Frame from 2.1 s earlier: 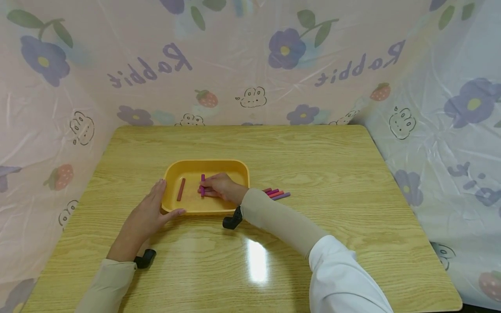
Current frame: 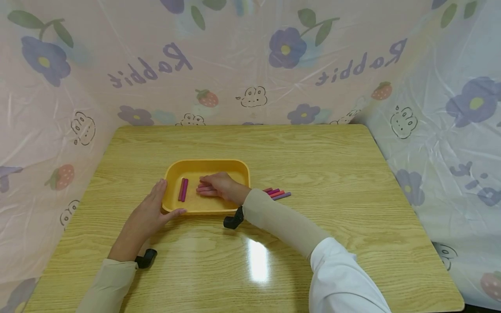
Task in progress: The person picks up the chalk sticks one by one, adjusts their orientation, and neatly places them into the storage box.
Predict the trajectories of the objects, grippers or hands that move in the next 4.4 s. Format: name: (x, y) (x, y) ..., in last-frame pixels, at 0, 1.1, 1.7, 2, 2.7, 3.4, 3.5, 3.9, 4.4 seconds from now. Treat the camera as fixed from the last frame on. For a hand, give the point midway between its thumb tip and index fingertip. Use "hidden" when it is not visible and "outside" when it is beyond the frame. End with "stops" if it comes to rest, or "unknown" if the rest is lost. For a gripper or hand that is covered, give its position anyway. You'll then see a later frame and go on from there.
right hand: (201, 181) (221, 169) (264, 167) (277, 175) (281, 197) (280, 201) (280, 201) stops

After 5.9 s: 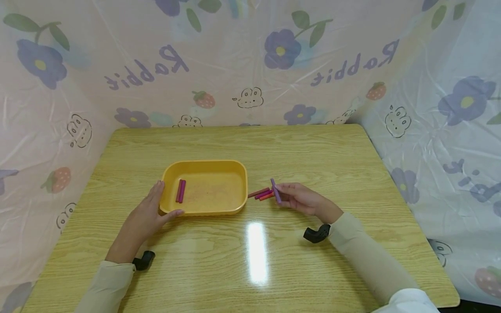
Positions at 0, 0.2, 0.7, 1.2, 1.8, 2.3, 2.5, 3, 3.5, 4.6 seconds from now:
light purple chalk stick: (276, 192) (273, 191) (270, 188) (270, 184) (259, 178) (240, 175) (231, 176) (212, 181) (202, 184) (195, 187)
right hand: (277, 190) (275, 190) (272, 188) (271, 181) (260, 175) (240, 173) (231, 174) (211, 179) (202, 181) (195, 187)

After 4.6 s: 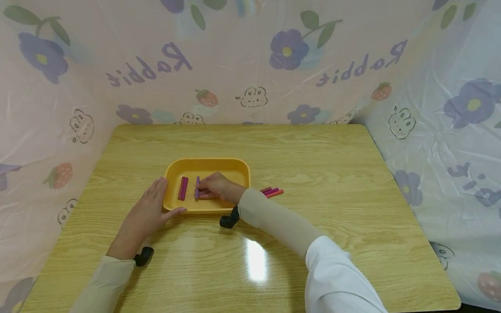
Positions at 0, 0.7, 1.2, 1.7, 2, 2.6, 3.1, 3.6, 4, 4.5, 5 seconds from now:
right hand: (197, 188) (196, 188) (195, 188) (195, 188) (195, 188) (196, 188) (195, 188) (190, 185) (193, 176) (206, 170) (243, 167)

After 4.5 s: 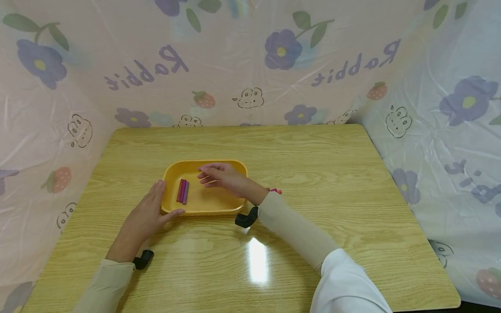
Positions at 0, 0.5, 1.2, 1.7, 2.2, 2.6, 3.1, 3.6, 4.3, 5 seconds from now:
reddish-brown chalk stick: (260, 192) (260, 192) (260, 192) (260, 192) (260, 192) (259, 193) (258, 193) (258, 192) (258, 192) (261, 176)
right hand: (202, 171) (239, 167) (268, 174) (263, 185) (257, 191) (255, 193) (254, 195) (255, 194) (256, 193) (263, 175)

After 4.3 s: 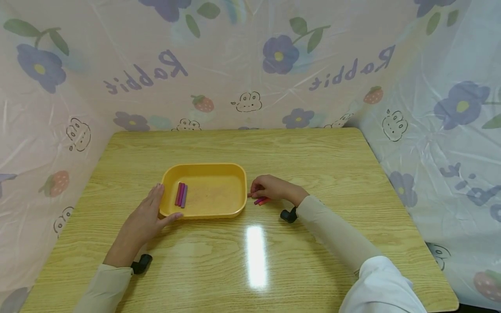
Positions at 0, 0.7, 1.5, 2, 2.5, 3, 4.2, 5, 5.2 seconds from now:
reddish-brown chalk stick: (257, 195) (260, 179) (256, 177) (259, 174) (256, 172) (240, 178) (209, 183) (196, 185) (195, 187)
right hand: (254, 196) (261, 178) (259, 176) (261, 173) (257, 171) (242, 178) (208, 183) (195, 185) (194, 186)

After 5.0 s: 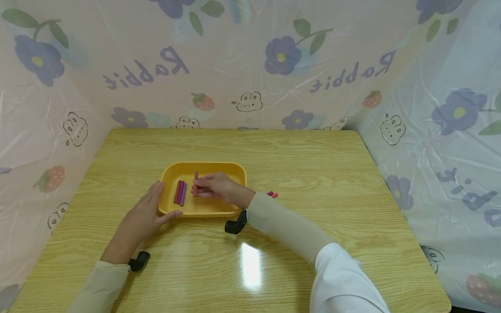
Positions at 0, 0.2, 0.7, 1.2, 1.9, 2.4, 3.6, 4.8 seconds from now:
reddish-brown chalk stick: (196, 184) (194, 185) (193, 189) (193, 190) (193, 192) (193, 193) (187, 195) (187, 195)

